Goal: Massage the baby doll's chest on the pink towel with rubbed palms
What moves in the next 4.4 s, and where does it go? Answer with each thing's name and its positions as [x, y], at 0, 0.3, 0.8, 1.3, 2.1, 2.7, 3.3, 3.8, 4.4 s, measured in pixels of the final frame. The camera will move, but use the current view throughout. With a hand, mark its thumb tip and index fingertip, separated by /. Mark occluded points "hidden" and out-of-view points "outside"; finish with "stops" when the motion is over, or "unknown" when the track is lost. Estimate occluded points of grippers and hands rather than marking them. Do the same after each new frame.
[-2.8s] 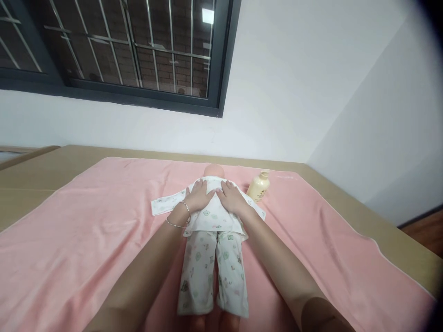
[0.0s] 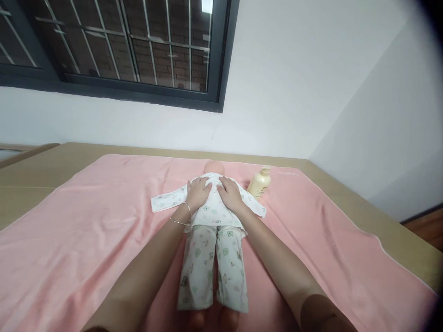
left hand: [210, 182]/[210, 178] [198, 171]/[201, 172] [194, 170]/[199, 170] [195, 170]/[199, 170] [193, 166]/[198, 166] [206, 169]/[209, 170] [243, 157]/[255, 165] [234, 172]/[247, 177] [199, 163]/[221, 163]
right hand: [219, 185]/[219, 177] [212, 191]/[210, 181] [208, 193]/[209, 181] [207, 193]/[210, 180] [220, 215]/[214, 214] [213, 238]/[210, 232] [261, 177]/[257, 164] [258, 175]/[257, 163] [194, 214]/[200, 175]

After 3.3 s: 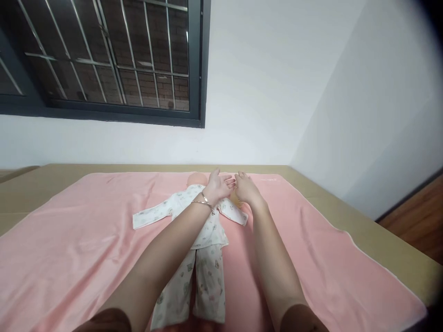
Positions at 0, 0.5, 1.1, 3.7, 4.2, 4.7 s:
left hand: [220, 169]/[233, 176] [212, 183]/[226, 187] [175, 178]/[196, 176] [170, 183]/[191, 176] [180, 219]/[185, 187] [178, 184]/[189, 177]
right hand: [239, 186]/[235, 174] [236, 184]/[235, 174] [167, 226]/[174, 189] [182, 215]/[176, 187] [175, 231]/[164, 202] [177, 216]/[173, 192]

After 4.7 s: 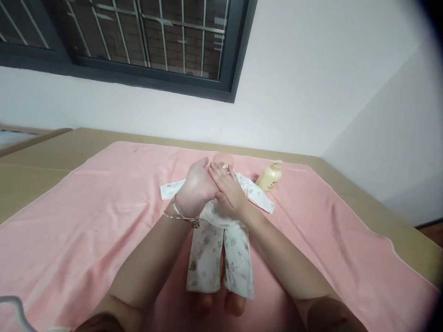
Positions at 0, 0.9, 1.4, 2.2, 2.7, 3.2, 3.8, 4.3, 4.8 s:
left hand: [211, 159]/[221, 153] [209, 164]/[209, 160] [209, 164]/[210, 161] [210, 164]/[211, 162] [222, 173]/[222, 168] unknown
right hand: [215, 193]/[208, 167] [217, 183]/[213, 174] [216, 186]/[211, 177] [221, 179]/[227, 170] [224, 178]/[225, 169] [223, 188]/[220, 170] [224, 185]/[224, 174] [225, 179]/[228, 170] [226, 177]/[228, 170]

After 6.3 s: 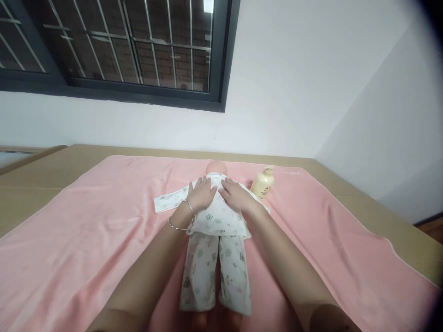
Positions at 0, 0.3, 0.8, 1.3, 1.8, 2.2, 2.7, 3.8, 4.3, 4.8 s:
left hand: [216, 188]/[212, 180] [214, 184]/[210, 178] [214, 184]/[211, 182] [213, 182]/[211, 180] [211, 180]/[209, 176] [212, 199]/[208, 185] [214, 183]/[208, 175] [215, 197]/[212, 183] [214, 183]/[209, 175] [215, 205]/[217, 188]
right hand: [220, 190]/[219, 182] [219, 187]/[221, 178] [219, 187]/[220, 181] [219, 185]/[220, 179] [220, 183]/[221, 176] [216, 199]/[220, 184] [223, 183]/[224, 176] [215, 196]/[220, 183] [223, 183]/[225, 176] [218, 204]/[218, 188]

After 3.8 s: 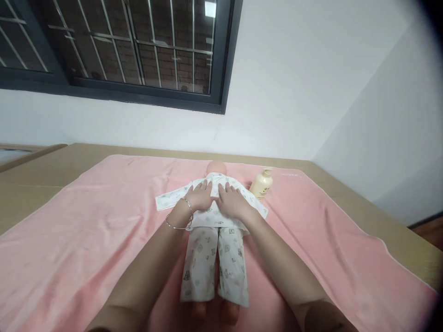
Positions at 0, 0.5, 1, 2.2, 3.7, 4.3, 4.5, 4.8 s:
left hand: [215, 196]/[212, 183] [214, 183]/[209, 175] [215, 204]/[217, 188] [212, 185]/[207, 177] [216, 183]/[215, 178] [212, 188]/[210, 179] [211, 198]/[215, 192] [212, 182]/[208, 178]
right hand: [215, 195]/[220, 183] [223, 183]/[225, 177] [218, 203]/[218, 188] [215, 186]/[220, 178] [217, 188]/[215, 180] [217, 189]/[216, 180] [214, 197]/[210, 190] [221, 184]/[223, 178]

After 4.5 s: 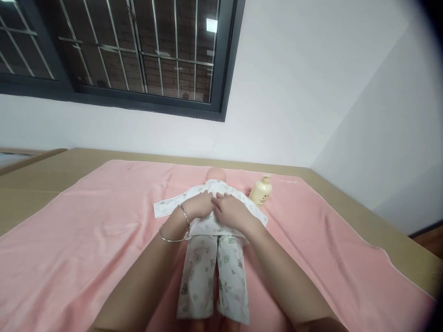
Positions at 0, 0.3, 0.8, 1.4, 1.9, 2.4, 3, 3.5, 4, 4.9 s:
left hand: [211, 205]/[215, 199] [212, 189]/[208, 184] [215, 207]/[221, 196] [214, 193]/[209, 184] [215, 192]/[212, 187] [215, 190]/[209, 184] [214, 190]/[209, 184] [208, 183]/[212, 181] [206, 179]/[212, 180] [212, 183]/[216, 189]
right hand: [214, 204]/[211, 197] [221, 191]/[223, 185] [218, 211]/[215, 193] [218, 194]/[221, 185] [217, 193]/[217, 186] [218, 191]/[222, 185] [218, 192]/[222, 184] [217, 192]/[221, 179] [215, 194]/[215, 185] [218, 194]/[217, 185]

